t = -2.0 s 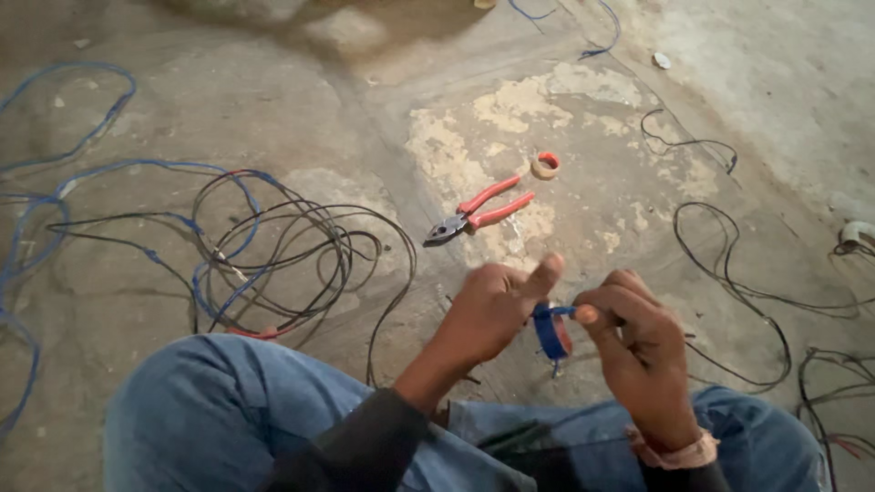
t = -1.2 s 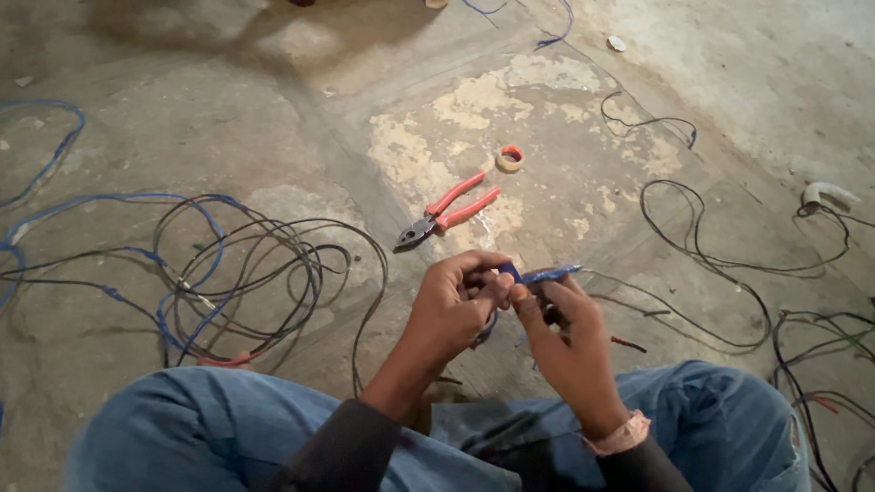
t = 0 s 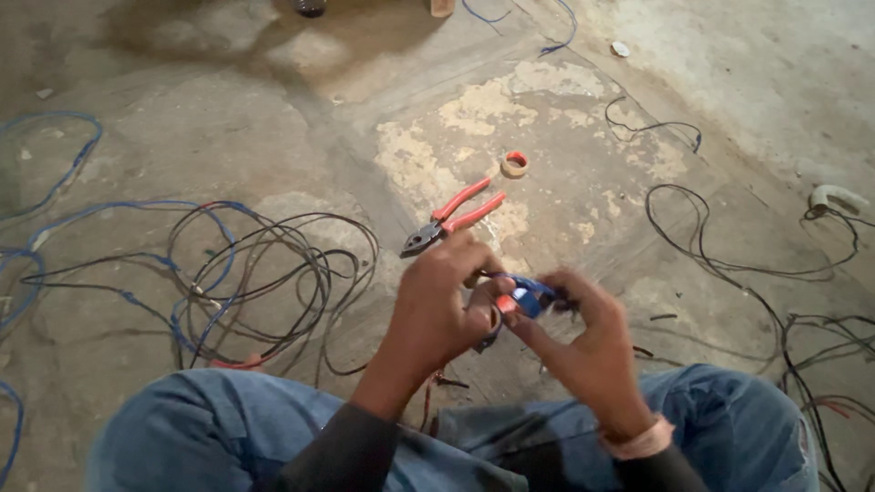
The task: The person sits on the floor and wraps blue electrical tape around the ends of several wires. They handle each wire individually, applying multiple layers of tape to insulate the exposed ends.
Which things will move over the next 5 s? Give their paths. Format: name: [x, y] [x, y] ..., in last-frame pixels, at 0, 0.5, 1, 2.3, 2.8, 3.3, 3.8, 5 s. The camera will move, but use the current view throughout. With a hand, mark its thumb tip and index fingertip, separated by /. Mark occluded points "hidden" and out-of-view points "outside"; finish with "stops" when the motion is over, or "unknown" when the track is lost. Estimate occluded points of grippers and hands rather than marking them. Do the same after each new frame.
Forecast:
blue electrical tape roll with orange core: [520, 299] [514, 298] [512, 311] [524, 306] [535, 307] [536, 315] [550, 300] [540, 283]
long black wire: [487, 276] [479, 278] [479, 286] [492, 284] [497, 286] [504, 281] [508, 286] [500, 281]
left hand: [506, 283]/[495, 280] [472, 277]/[475, 273] [490, 287]/[484, 282] [512, 281]/[490, 282] [480, 286]/[480, 282] [492, 283]/[490, 278] [490, 293]/[506, 282] [487, 286]/[490, 286]
right hand: [508, 313]/[533, 295] [515, 312]/[503, 316] [496, 337]/[514, 318] [521, 309]/[553, 294] [536, 304]/[520, 308] [520, 315]/[540, 308] [547, 303]/[533, 299] [565, 314]/[546, 282]

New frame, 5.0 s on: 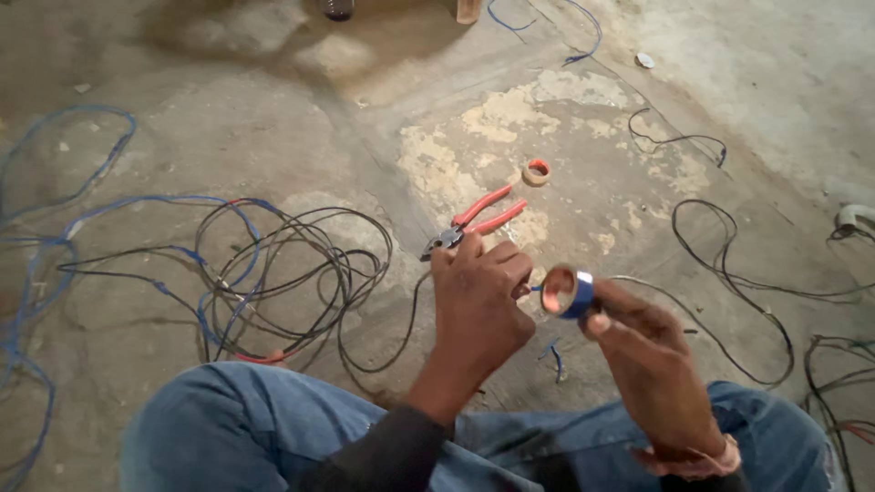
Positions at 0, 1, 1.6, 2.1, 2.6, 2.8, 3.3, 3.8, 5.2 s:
blue electrical tape roll with orange core: [566, 292] [518, 350] [612, 328] [703, 306] [527, 341] [537, 341] [582, 333] [593, 332] [544, 312]
long black wire: [526, 288] [516, 314] [423, 260] [480, 203] [487, 317] [506, 316] [525, 296] [543, 292] [519, 252]
left hand: [513, 293]/[517, 293] [499, 275]/[482, 304] [419, 205]/[402, 227] [270, 159]/[242, 148] [418, 244]/[436, 199] [506, 311]/[505, 303] [480, 305]/[495, 298] [512, 312]/[516, 304] [522, 281]/[516, 274]
right hand: [591, 324]/[572, 292] [511, 323]/[495, 324] [531, 330]/[504, 342] [743, 264]/[722, 271] [521, 321]/[505, 320] [510, 316]/[496, 313] [579, 291]/[564, 296] [596, 289]/[570, 295] [568, 298]/[551, 316]

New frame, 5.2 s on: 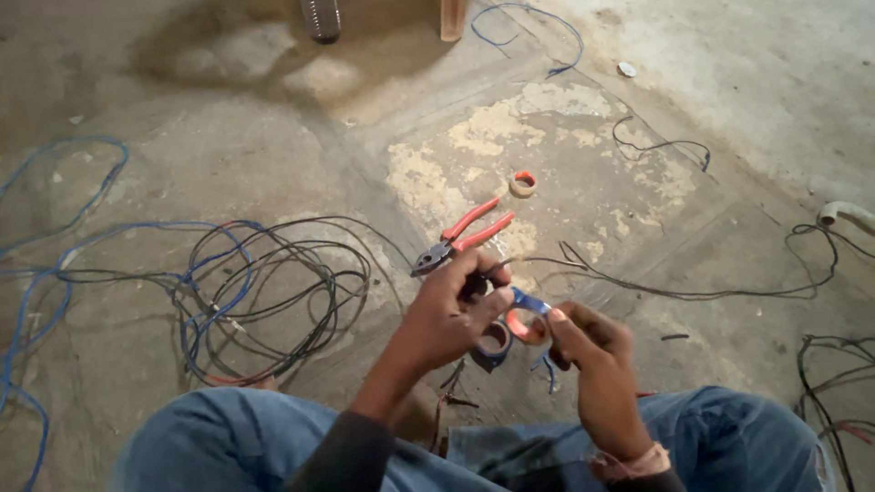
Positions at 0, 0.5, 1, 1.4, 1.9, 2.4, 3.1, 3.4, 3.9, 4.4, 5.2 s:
blue electrical tape roll with orange core: [529, 323] [534, 323] [558, 295] [529, 328] [529, 279] [527, 330] [524, 317] [532, 320] [536, 318] [545, 304] [526, 280]
long black wire: [500, 265] [510, 278] [518, 305] [507, 299] [503, 312] [503, 307] [501, 296] [503, 300] [517, 307] [524, 291] [499, 295]
left hand: [504, 294]/[498, 286] [508, 295]/[506, 281] [492, 322]/[492, 307] [498, 298]/[500, 291] [490, 318]/[481, 306] [491, 303]/[485, 301] [496, 298]/[495, 296] [507, 296]/[497, 300] [512, 316]/[509, 309] [521, 303]/[515, 303] [488, 300]/[483, 294]
right hand: [552, 308]/[536, 327] [531, 320]/[522, 314] [595, 333]/[569, 300] [522, 324]/[567, 298] [542, 331]/[543, 284] [530, 316]/[542, 305] [536, 324]/[570, 296] [537, 309]/[533, 326] [515, 330]/[524, 309] [537, 309]/[544, 298] [508, 342]/[510, 341]

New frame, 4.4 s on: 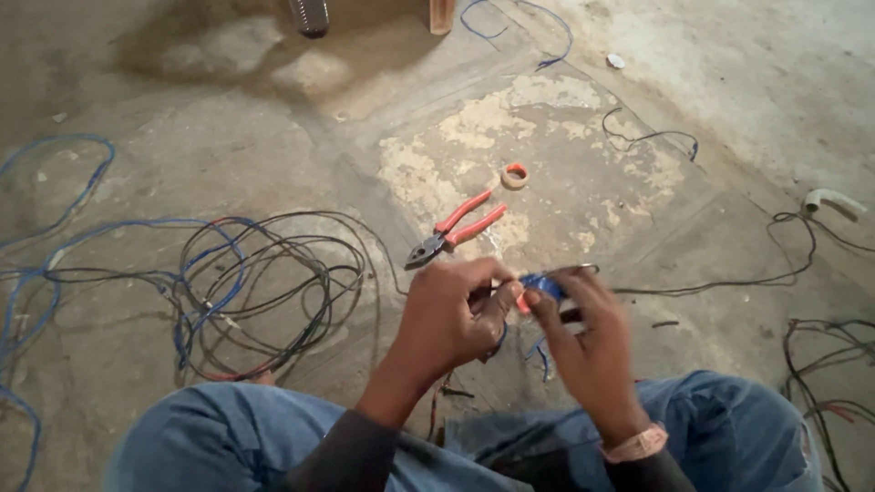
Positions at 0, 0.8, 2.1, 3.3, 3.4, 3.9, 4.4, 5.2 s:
blue electrical tape roll with orange core: [537, 292] [519, 269] [526, 282] [511, 280] [497, 278] [515, 335] [484, 277] [478, 276]
long black wire: [517, 280] [492, 285] [555, 311] [535, 308] [530, 310] stops
left hand: [514, 292]/[508, 292] [482, 289]/[476, 283] [557, 306]/[516, 308] [528, 279]/[525, 301] [517, 264]/[513, 307] [505, 296]/[510, 301] [509, 265]/[491, 311] [506, 270]/[492, 306]
right hand: [529, 298]/[537, 287] [502, 331]/[504, 330] [558, 308]/[542, 297] [539, 309]/[537, 311] [534, 312]/[533, 314] [538, 314]/[529, 308] [532, 323]/[529, 315] [529, 318]/[527, 310]

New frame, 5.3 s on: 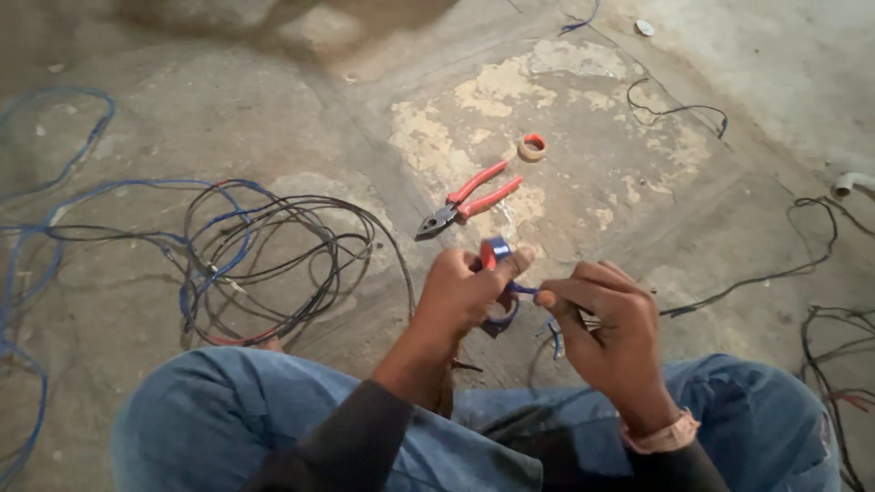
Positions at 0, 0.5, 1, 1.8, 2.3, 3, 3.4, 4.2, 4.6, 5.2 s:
blue electrical tape roll with orange core: [496, 257] [528, 265] [522, 305] [546, 284] [549, 249] [552, 284] [548, 299] [562, 254] [566, 287] [541, 296]
long black wire: [540, 291] [559, 282] [549, 287] [533, 266] [535, 280] [539, 260] [530, 274] [537, 284] [542, 266] [527, 285]
left hand: [530, 256]/[508, 287] [514, 224]/[536, 256] [540, 262]/[518, 280] [516, 264]/[522, 265] [506, 282]/[509, 279] [535, 264]/[520, 265] [541, 284]/[529, 279] [519, 288]/[521, 282] [537, 271]/[532, 270] [518, 295]/[513, 284]
right hand: [546, 297]/[549, 289] [571, 282]/[566, 281] [558, 287]/[559, 281] [561, 284]/[550, 303] [559, 302]/[556, 246] [559, 285]/[552, 288] [526, 320]/[540, 298] [561, 329]/[568, 260] [576, 292]/[593, 275] [533, 329]/[542, 279]

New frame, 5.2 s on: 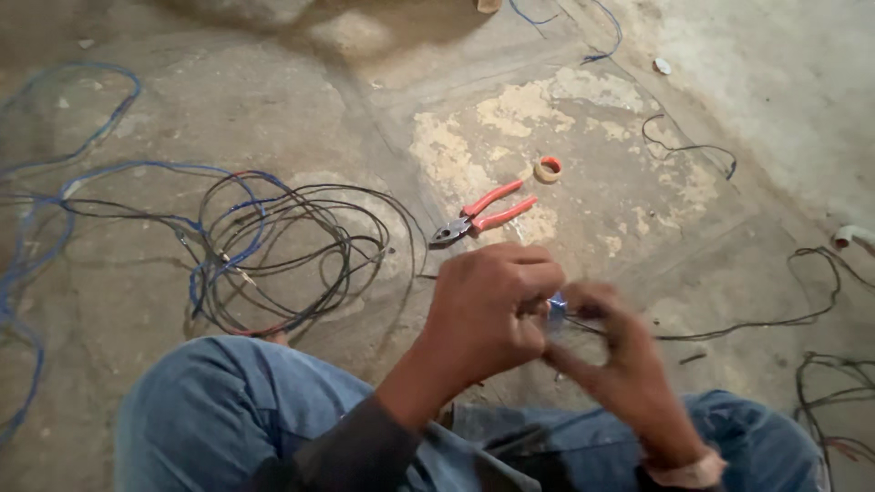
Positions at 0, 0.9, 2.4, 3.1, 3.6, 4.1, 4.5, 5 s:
blue electrical tape roll with orange core: [554, 313] [570, 318] [586, 333] [549, 333] [612, 317] [611, 314] [617, 314] [636, 329]
long black wire: [547, 301] [552, 294] [500, 270] [542, 297] [533, 265] [537, 262] [568, 284] [628, 324]
left hand: [537, 310]/[534, 299] [546, 298]/[548, 294] [406, 210]/[391, 227] [552, 275]/[532, 266] [465, 267]/[472, 274] [477, 297]/[505, 299] [522, 308]/[531, 320] [597, 343]/[604, 368]
right hand: [544, 345]/[556, 297] [563, 327]/[567, 302] [616, 294]/[589, 289] [527, 320]/[515, 324] [619, 295]/[583, 266] [638, 272]/[593, 273] [638, 268]/[599, 259] [655, 274]/[630, 301]

